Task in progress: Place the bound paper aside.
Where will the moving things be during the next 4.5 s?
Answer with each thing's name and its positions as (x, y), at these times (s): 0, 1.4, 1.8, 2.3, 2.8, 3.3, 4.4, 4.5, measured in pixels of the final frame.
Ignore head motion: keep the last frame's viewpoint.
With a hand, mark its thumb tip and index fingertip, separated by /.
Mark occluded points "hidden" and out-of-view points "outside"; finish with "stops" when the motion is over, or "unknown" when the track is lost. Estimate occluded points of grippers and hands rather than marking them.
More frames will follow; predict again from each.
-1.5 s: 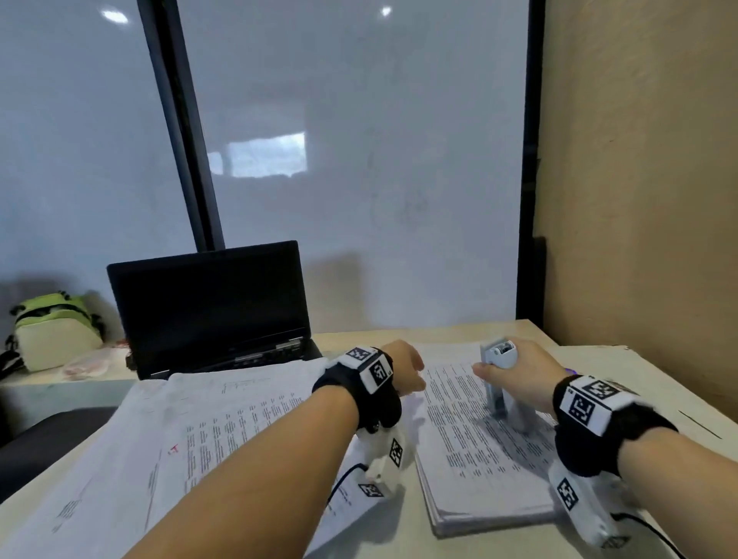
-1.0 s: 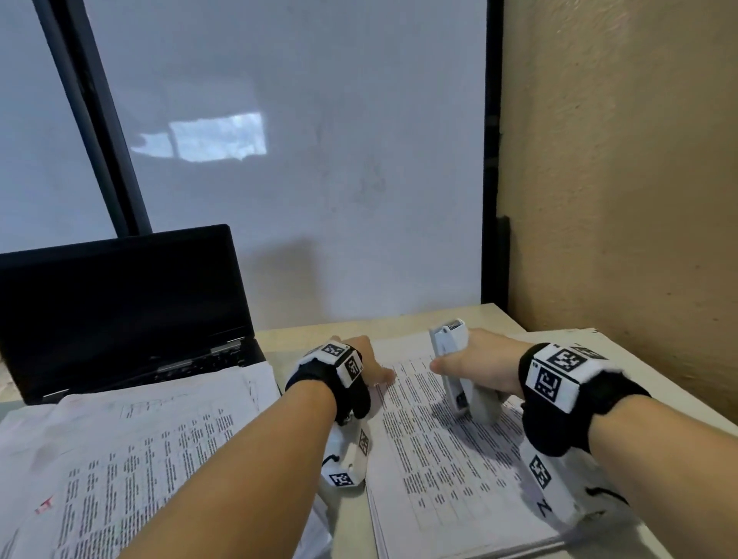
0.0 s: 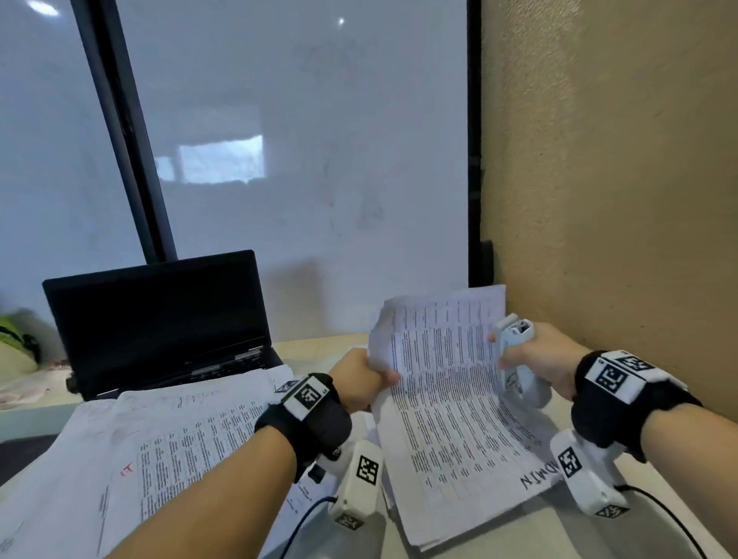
light gray stapler: (520, 362) (562, 210) (472, 192) (475, 192) (463, 252) (459, 358) (430, 345) (430, 347)
printed paper set marked ADMIN: (454, 409) (489, 427) (477, 429) (498, 437) (346, 409) (277, 445) (243, 407) (243, 407)
printed paper set: hidden hidden hidden hidden (441, 435) (441, 435) (426, 388) (426, 388)
left hand: (393, 374)/(391, 381) (442, 375)/(429, 364) (440, 386)/(435, 362) (462, 394)/(457, 369) (298, 386)/(285, 383) (276, 379)/(276, 362) (375, 356)/(365, 344) (371, 348)/(367, 341)
right hand: (508, 373)/(493, 351) (505, 167)/(520, 168) (422, 117)/(446, 128) (420, 89)/(442, 131) (438, 179)/(448, 200) (424, 327)/(436, 326) (407, 337)/(413, 331) (408, 337)/(414, 330)

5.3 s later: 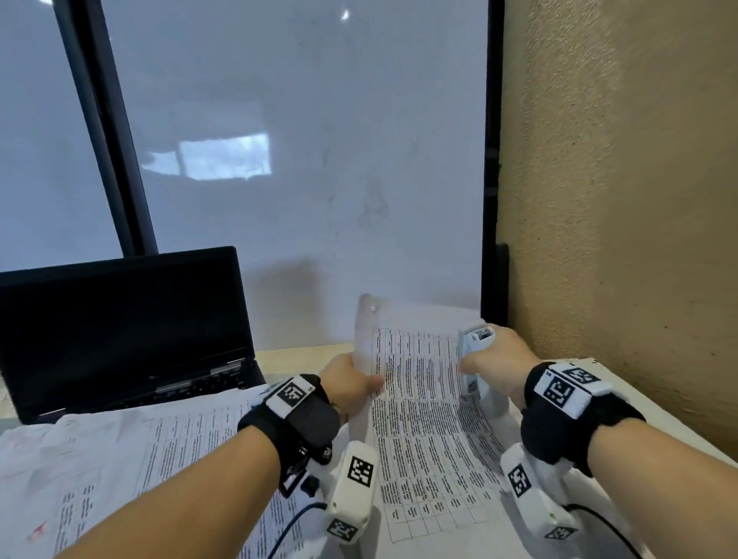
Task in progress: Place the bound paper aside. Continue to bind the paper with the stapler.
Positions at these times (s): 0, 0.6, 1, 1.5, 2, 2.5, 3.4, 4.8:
light gray stapler: (481, 367) (539, 357) (583, 345) outside (420, 8) (433, 121) (439, 391) (434, 387)
printed paper set: (427, 421) (450, 374) (464, 375) (458, 397) (510, 414) (388, 422) (169, 457) (169, 457)
left hand: (379, 377)/(377, 375) (386, 298)/(359, 297) (393, 322)/(354, 331) (405, 342)/(400, 314) (414, 346)/(425, 353) (319, 362)/(309, 358) (326, 411)/(323, 397) (352, 361)/(354, 347)
right hand: (471, 369)/(470, 354) (516, 374)/(495, 337) (526, 324)/(538, 293) outside outside outside/(419, 27) (404, 366)/(423, 351) (406, 376)/(423, 377)

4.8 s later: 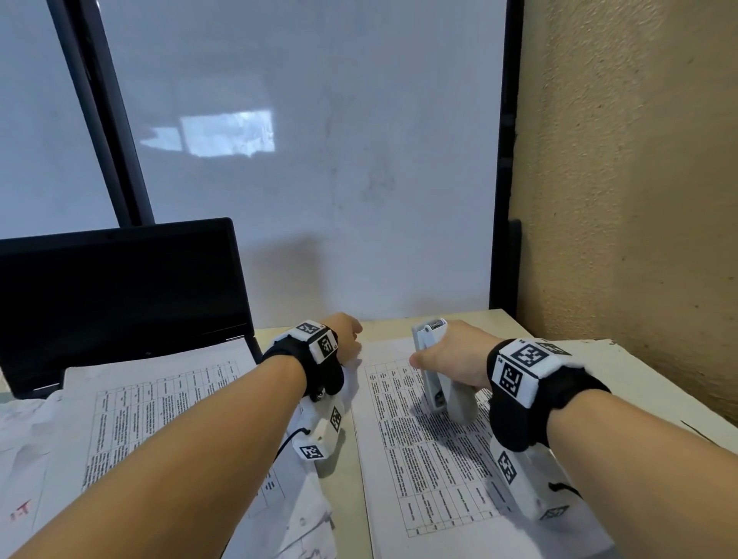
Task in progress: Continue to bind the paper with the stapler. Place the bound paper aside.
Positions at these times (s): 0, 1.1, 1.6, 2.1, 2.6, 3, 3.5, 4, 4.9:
light gray stapler: (441, 369) (436, 368) (466, 379) (569, 288) (631, 346) outside outside outside (461, 387)
printed paper set: (441, 447) (440, 447) (438, 430) (439, 318) (483, 344) (478, 375) (510, 393) (422, 416) (135, 495)
left hand: (354, 340)/(356, 326) (369, 330)/(371, 335) (378, 351)/(384, 357) (331, 194)/(332, 180) (341, 312)/(359, 288) (372, 290)/(371, 275) (390, 304)/(399, 277) (327, 299)/(321, 285) (280, 423)/(282, 415)
right hand: (410, 357)/(428, 357) (409, 357)/(426, 360) (429, 360)/(448, 361) (510, 259)/(506, 243) (548, 288)/(572, 276) unknown

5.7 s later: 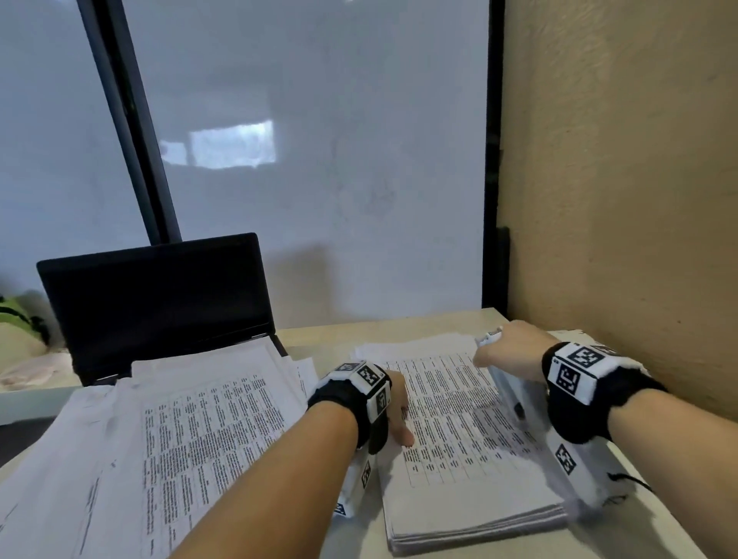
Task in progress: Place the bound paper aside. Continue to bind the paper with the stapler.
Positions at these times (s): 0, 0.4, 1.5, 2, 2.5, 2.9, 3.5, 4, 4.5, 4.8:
light gray stapler: (507, 376) (541, 407) (495, 388) (485, 389) (487, 388) (485, 390) (518, 336) (525, 245) (546, 312) (546, 100)
printed paper set: (455, 424) (463, 425) hidden (480, 492) (481, 487) (482, 489) (451, 435) (432, 244) (453, 328) (448, 331)
thick stack of printed papers: (458, 436) (468, 437) hidden outside stops
right hand: (478, 361)/(494, 362) (510, 410)/(517, 403) (455, 362)/(477, 343) (458, 373)/(476, 375) (461, 374)/(478, 376) (457, 375)/(474, 376) (514, 343)/(510, 336) (504, 269)/(524, 246) (516, 321)/(514, 289) (477, 89)/(518, 85)

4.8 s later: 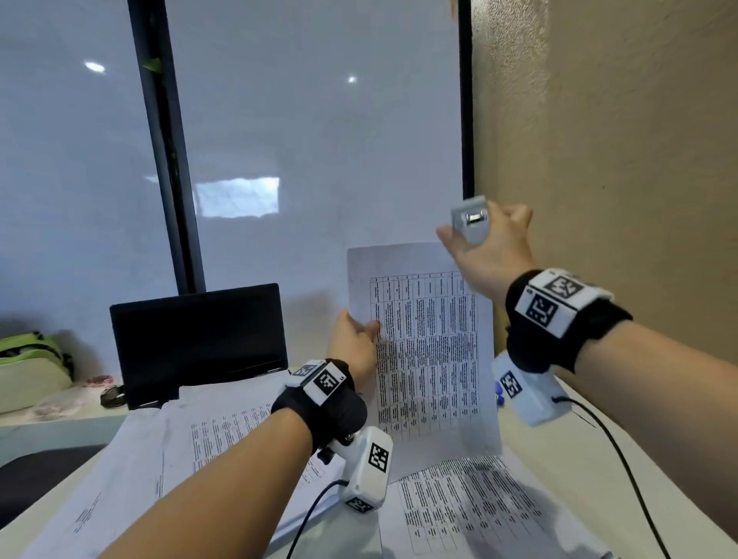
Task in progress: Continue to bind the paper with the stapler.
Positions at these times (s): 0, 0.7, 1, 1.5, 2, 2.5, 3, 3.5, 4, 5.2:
light gray stapler: (470, 226) (415, 209) (417, 212) (423, 281) (446, 364) (469, 398) (459, 397) stops
printed paper set: (424, 355) (437, 355) (437, 358) (320, 404) (284, 457) (255, 429) stops
printed paper set: (467, 507) (467, 507) (467, 507) (467, 507) (467, 507) (467, 507) (440, 414) (441, 398) stops
left hand: (366, 328)/(366, 325) (392, 319)/(389, 319) (390, 322)/(389, 318) (256, 354)/(257, 352) (302, 390)/(309, 391) (396, 417)/(382, 397) (392, 406)/(383, 396) (384, 390)/(386, 392) (372, 409)/(382, 403) (384, 402)/(381, 404)
right hand: (434, 220)/(457, 216) (386, 170)/(403, 195) (386, 171)/(402, 202) (404, 245)/(411, 264) (418, 344)/(430, 342) (440, 385)/(456, 373) (437, 387)/(445, 381) (436, 390)/(444, 385) (439, 390)/(447, 386) (440, 391)/(450, 390)

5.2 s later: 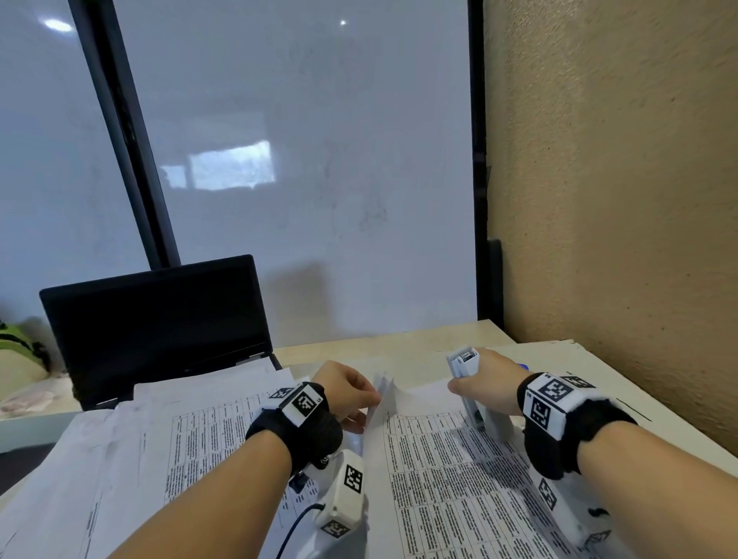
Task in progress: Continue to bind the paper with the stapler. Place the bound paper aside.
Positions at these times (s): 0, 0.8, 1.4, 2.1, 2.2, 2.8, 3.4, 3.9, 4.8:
light gray stapler: (476, 391) (481, 391) (483, 392) (529, 370) (531, 360) (531, 347) (530, 156) (423, 117) (473, 233)
printed paper set: (461, 484) (462, 482) (463, 480) (447, 436) (441, 413) (451, 358) (448, 355) (443, 365) (312, 420)
left hand: (380, 397)/(376, 400) (379, 423)/(371, 422) (396, 419)/(390, 408) (384, 350)/(379, 356) (378, 326)/(371, 337) (396, 290)/(366, 293) (405, 298)/(396, 290) (422, 304)/(418, 290) (261, 341)/(252, 341)
right hand: (451, 382)/(464, 381) (457, 382)/(472, 382) (458, 383)/(475, 385) (495, 362)/(502, 357) (496, 355)/(493, 347) (478, 339)/(496, 331) (468, 99)/(496, 106) outside/(401, 7) (439, 166)/(457, 188)

